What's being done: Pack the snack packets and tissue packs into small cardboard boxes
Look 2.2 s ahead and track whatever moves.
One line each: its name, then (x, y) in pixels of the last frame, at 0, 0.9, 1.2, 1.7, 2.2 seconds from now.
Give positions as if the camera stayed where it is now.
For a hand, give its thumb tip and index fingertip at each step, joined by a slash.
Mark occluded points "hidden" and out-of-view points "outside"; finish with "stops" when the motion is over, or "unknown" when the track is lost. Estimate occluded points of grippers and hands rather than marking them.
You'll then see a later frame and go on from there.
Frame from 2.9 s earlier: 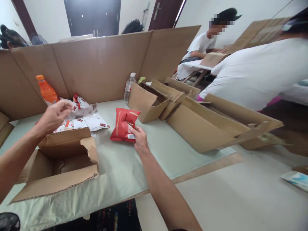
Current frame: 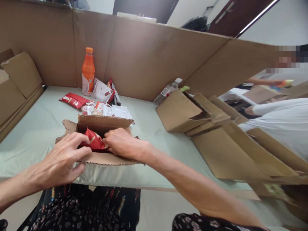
small cardboard box with tape: (101, 141) (101, 148) (103, 147) (104, 146) (102, 144)
large red snack bag: (95, 140) (108, 144) stops
white flat packet: (122, 113) (120, 112) (124, 111) (102, 128) (98, 138)
left hand: (81, 157)/(92, 154) (72, 168)/(99, 152) (76, 170)/(102, 149) (79, 160)/(105, 151) (77, 162)/(99, 152)
right hand: (108, 145)/(108, 147) (119, 124)/(118, 113) (131, 112)/(126, 113) (130, 128)/(118, 129) (111, 142)/(101, 143)

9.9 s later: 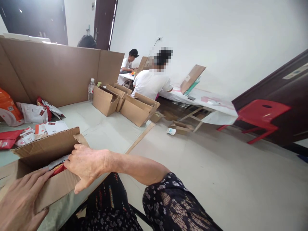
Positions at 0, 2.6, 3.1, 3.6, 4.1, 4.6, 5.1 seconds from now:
small cardboard box with tape: (48, 168) (56, 166) (55, 164) (47, 155) (52, 159) (64, 170) outside
left hand: (41, 201)/(53, 172) (41, 213)/(56, 175) (19, 220)/outside (33, 205)/outside (38, 188)/(21, 170) (44, 195)/(44, 174) outside
right hand: (73, 195)/(74, 172) (95, 172)/(85, 153) (91, 164)/(80, 153) (75, 143)/(68, 135) (84, 139)/(75, 149) (94, 165)/(88, 148) (19, 177)/(12, 162)

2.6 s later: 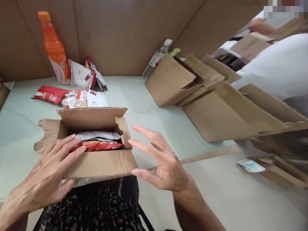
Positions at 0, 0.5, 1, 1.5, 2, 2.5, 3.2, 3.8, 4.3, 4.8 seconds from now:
small cardboard box with tape: (91, 144) (91, 143) (87, 131) (90, 136) (95, 145) (9, 157) outside outside stops
small red snack packet: (50, 94) (50, 94) (50, 94) (50, 94) (50, 94) (50, 94) (50, 94) (46, 88) (64, 90) (80, 92)
left hand: (69, 169)/(87, 147) (53, 169)/(20, 142) (64, 163)/(34, 140) (69, 148)/(58, 128) (73, 156)/(76, 136) (12, 181)/outside (7, 96)/outside (49, 93)/(39, 90) unknown
right hand: (132, 170)/(127, 141) (132, 160)/(119, 137) (117, 122)/(111, 109) (132, 123)/(113, 128) (124, 150)/(124, 130) (57, 128)/(54, 112) (74, 143)/(69, 141) (70, 143)/(66, 140) (68, 142)/(65, 141) (70, 144)/(64, 143)

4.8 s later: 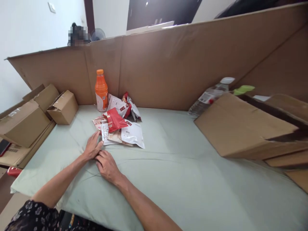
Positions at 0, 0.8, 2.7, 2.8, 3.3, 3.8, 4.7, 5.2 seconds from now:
small cardboard box with torn flap: (241, 127) (241, 127) (132, 178) (130, 177) (135, 183) (138, 187) (134, 184) (130, 176)
white packet with dark red label: (117, 105) (117, 105) (117, 105) (117, 105) (117, 105) (117, 105) (120, 102) (184, 159)
left hand: (105, 140)/(103, 133) (106, 140)/(106, 132) (103, 186)/(96, 146) (103, 189)/(98, 148) (110, 183)/(116, 164) (101, 170)/(108, 164) (99, 169)/(104, 159) (100, 168)/(105, 159)
right hand: (98, 162)/(93, 159) (186, 129)/(184, 119) (175, 211)/(148, 190) (160, 208)/(146, 169) (154, 215)/(142, 163) (153, 117)/(148, 119) (127, 103)/(126, 103) (202, 162)/(205, 169)

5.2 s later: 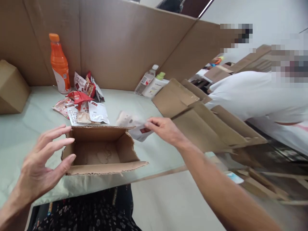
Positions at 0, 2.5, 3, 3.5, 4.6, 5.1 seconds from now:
small cardboard box with torn flap: (101, 151) hidden hidden (123, 188) (98, 162) (100, 160)
white packet with dark red label: (134, 126) (111, 119) stops
red and cream snack bag: (90, 85) (90, 85) (90, 66) hidden (91, 161) (102, 162)
right hand: (143, 125)/(144, 129) (98, 87)/(98, 89) (102, 66)/(100, 67) (77, 112)/(66, 113) (105, 163)/(100, 159) (113, 104)/(108, 106)

